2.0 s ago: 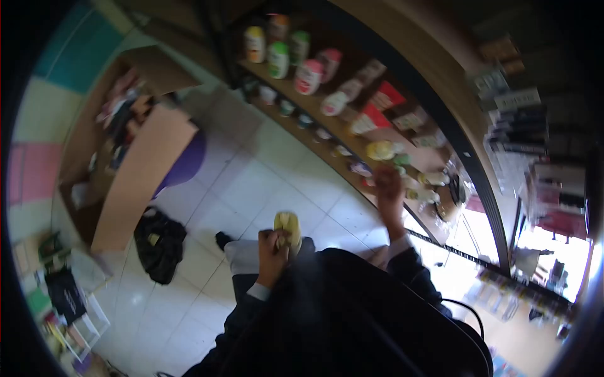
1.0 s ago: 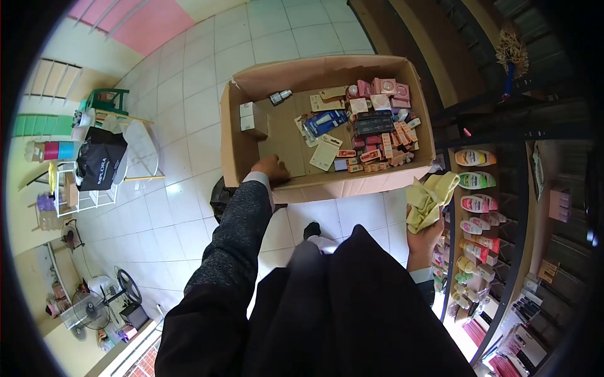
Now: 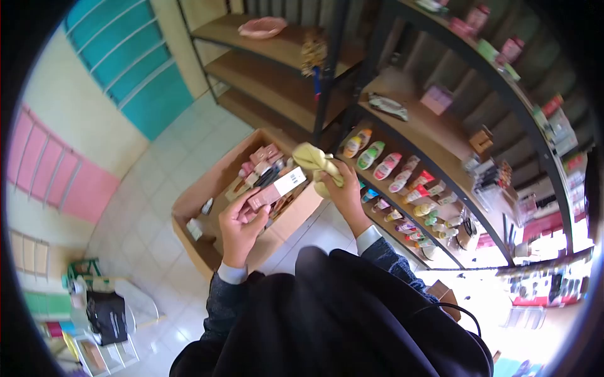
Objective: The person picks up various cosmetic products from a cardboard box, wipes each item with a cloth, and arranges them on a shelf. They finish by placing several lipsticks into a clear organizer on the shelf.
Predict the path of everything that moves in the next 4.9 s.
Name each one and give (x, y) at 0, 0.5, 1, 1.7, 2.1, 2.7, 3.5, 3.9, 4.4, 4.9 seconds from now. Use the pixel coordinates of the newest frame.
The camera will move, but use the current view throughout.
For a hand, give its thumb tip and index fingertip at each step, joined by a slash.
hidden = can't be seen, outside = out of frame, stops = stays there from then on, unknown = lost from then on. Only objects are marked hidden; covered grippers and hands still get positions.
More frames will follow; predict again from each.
yellow cloth: (317, 166) (413, 212) (471, 199) (499, 195) (466, 185) (455, 178) (440, 168) (403, 201) (324, 174) (284, 179)
slim brown and white carton: (277, 189) (381, 196) (447, 218) (486, 226) hidden (541, 96) stops
left hand: (268, 210)/(259, 190) (393, 187)/(389, 177) (453, 201)/(457, 199) (483, 201)/(483, 200) (457, 173)/(463, 179) unknown
right hand: (323, 176)/(327, 162) (415, 228)/(425, 204) (476, 211)/(474, 200) (504, 220)/(509, 208) unknown

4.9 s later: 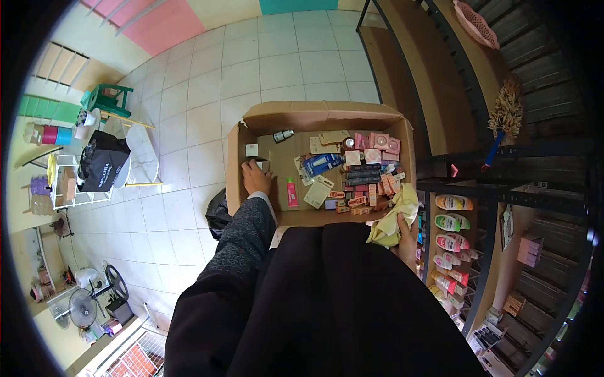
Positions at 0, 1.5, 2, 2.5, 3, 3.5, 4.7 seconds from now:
yellow cloth: (394, 218) (441, 337) outside (399, 352) (360, 360) (333, 356) (381, 334)
white carton with pink stripe: (260, 165) (457, 338) outside outside outside outside (417, 363)
left hand: (268, 173)/(253, 160) (452, 347)/(468, 312) (404, 375)/(413, 363) (380, 376)/(391, 364) (342, 373)/(353, 361) (340, 350)/(346, 347) (393, 325)/(393, 322)
right hand: (400, 215)/(404, 205) (457, 343)/(456, 321) outside/(438, 366) (400, 359)/(407, 344) outside/(375, 362) outside (396, 356)/(440, 343)

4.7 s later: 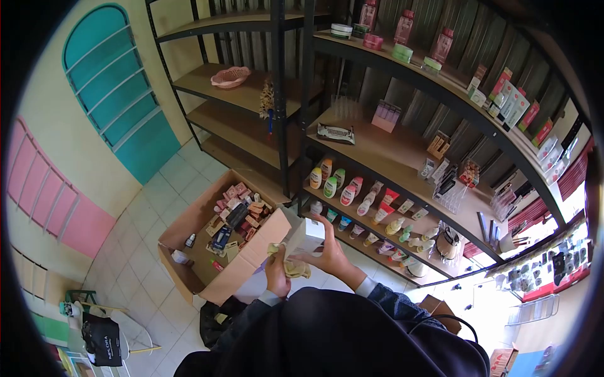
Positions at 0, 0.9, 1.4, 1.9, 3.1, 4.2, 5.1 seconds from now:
yellow cloth: (291, 264) (200, 216) (182, 240) (191, 227) (196, 193) (282, 184) (318, 171)
white carton with pink stripe: (306, 239) (249, 92) (257, 90) stops
white carton: (180, 257) (180, 257) (180, 257) (180, 257) (192, 223) (247, 174) (290, 155)
left hand: (282, 247)/(287, 249) (196, 213)/(189, 208) (179, 238)/(170, 242) (200, 224)/(184, 233) (193, 223)/(185, 218) (235, 179)/(234, 162) (290, 150)/(304, 149)
right hand: (299, 257)/(318, 216) (247, 100)/(258, 86) (256, 94)/(266, 84) (217, 117)/(219, 114) (200, 192)/(198, 190) (288, 168)/(278, 173) (316, 173)/(323, 162)

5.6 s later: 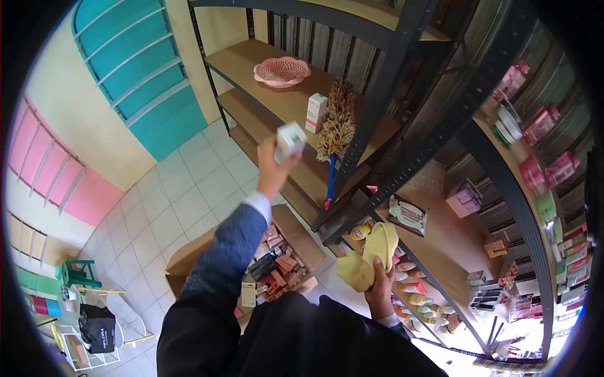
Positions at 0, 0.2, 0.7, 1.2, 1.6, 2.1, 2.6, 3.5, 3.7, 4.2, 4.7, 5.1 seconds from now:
yellow cloth: (369, 256) (358, 252) (354, 246) (367, 263) (384, 284) (336, 287) (280, 299) (230, 292) (234, 289) (272, 287) (274, 316) (350, 321)
white carton: (290, 142) (284, 107) (298, 104) stops
pink tube with green cap: (238, 311) (238, 311) (238, 311) (238, 311) (238, 311) (238, 311) (238, 311) (204, 309) (226, 317) (225, 309) (259, 327) (321, 337)
pink tube with green cap: (216, 328) (216, 328) (216, 328) (216, 328) (216, 328) (216, 328) (216, 328) (216, 328) (217, 325) (220, 313) (247, 333) (304, 335)
left hand: (296, 155)/(281, 139) (289, 113)/(279, 100) (297, 110)/(289, 98) (237, 233)/(232, 227) (229, 294)/(225, 289) (212, 325)/(209, 322) (230, 304)/(224, 305) (210, 309)/(207, 308) (227, 318)/(225, 318) (230, 317)/(227, 309) (259, 336)/(257, 328) (323, 342)/(327, 332)
right hand: (377, 259)/(380, 246) (365, 252)/(370, 242) (367, 243)/(362, 237) (385, 252)/(369, 247) (401, 267)/(387, 265) (354, 279)/(343, 273) (291, 288)/(280, 288) (222, 288)/(229, 283) (229, 275)/(235, 274) (273, 280)/(280, 275) (274, 322)/(280, 314) (366, 320)/(359, 311)

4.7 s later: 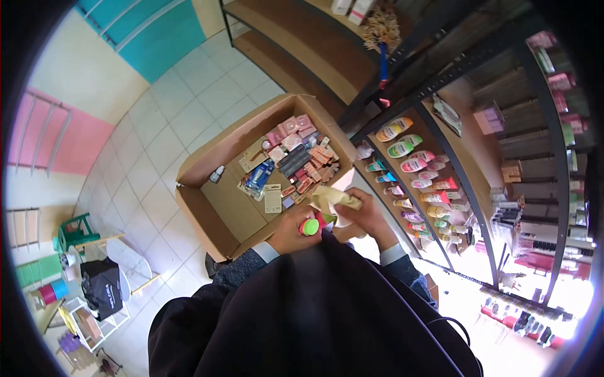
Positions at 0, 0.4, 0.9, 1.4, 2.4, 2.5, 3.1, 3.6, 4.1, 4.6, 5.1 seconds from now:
yellow cloth: (334, 205) (409, 210) (487, 258) (480, 243) (478, 172) (479, 174) (487, 180) (488, 182) (545, 205) (533, 198) (515, 198)
pink tube with green cap: (319, 220) (394, 223) (473, 254) (510, 245) (586, 201) (585, 201) (580, 203) stops
pink tube with green cap: (309, 227) (379, 214) (476, 249) (484, 227) (481, 158) (483, 159) (492, 167) (493, 168) (529, 189) (557, 217) hidden
left hand: (318, 233)/(316, 222) (397, 229)/(397, 217) (477, 247)/(478, 245) (484, 229)/(484, 229) (475, 166)/(475, 160) (480, 160)/(477, 159) (489, 170)/(485, 169) (487, 177)/(487, 170) (526, 169)/(528, 191) (530, 171)/(531, 186) (513, 169)/(513, 191)
right hand: (336, 211)/(339, 202) (427, 208)/(416, 200) (470, 273)/(486, 258) (512, 255)/(512, 245) unknown

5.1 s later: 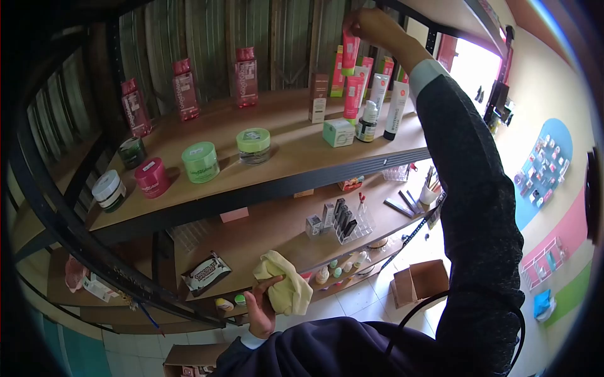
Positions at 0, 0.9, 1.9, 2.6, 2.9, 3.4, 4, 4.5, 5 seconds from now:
yellow cloth: (285, 284) (278, 283) (284, 359) (249, 371) outside outside outside outside (305, 340)
pink tube with green cap: (350, 50) (336, 91) hidden hidden hidden hidden hidden hidden (347, 115)
blue blister pack: hidden hidden outside outside outside outside outside outside (262, 365)
left hand: (239, 293)/(278, 279) (238, 292)/(275, 279) (288, 365)/(277, 362) outside outside outside outside outside outside
right hand: (353, 32)/(350, 28) (341, 71)/(334, 67) (290, 360)/(274, 347) (237, 358)/(235, 366) (215, 375)/outside (209, 376)/outside outside outside (306, 336)/(297, 326)

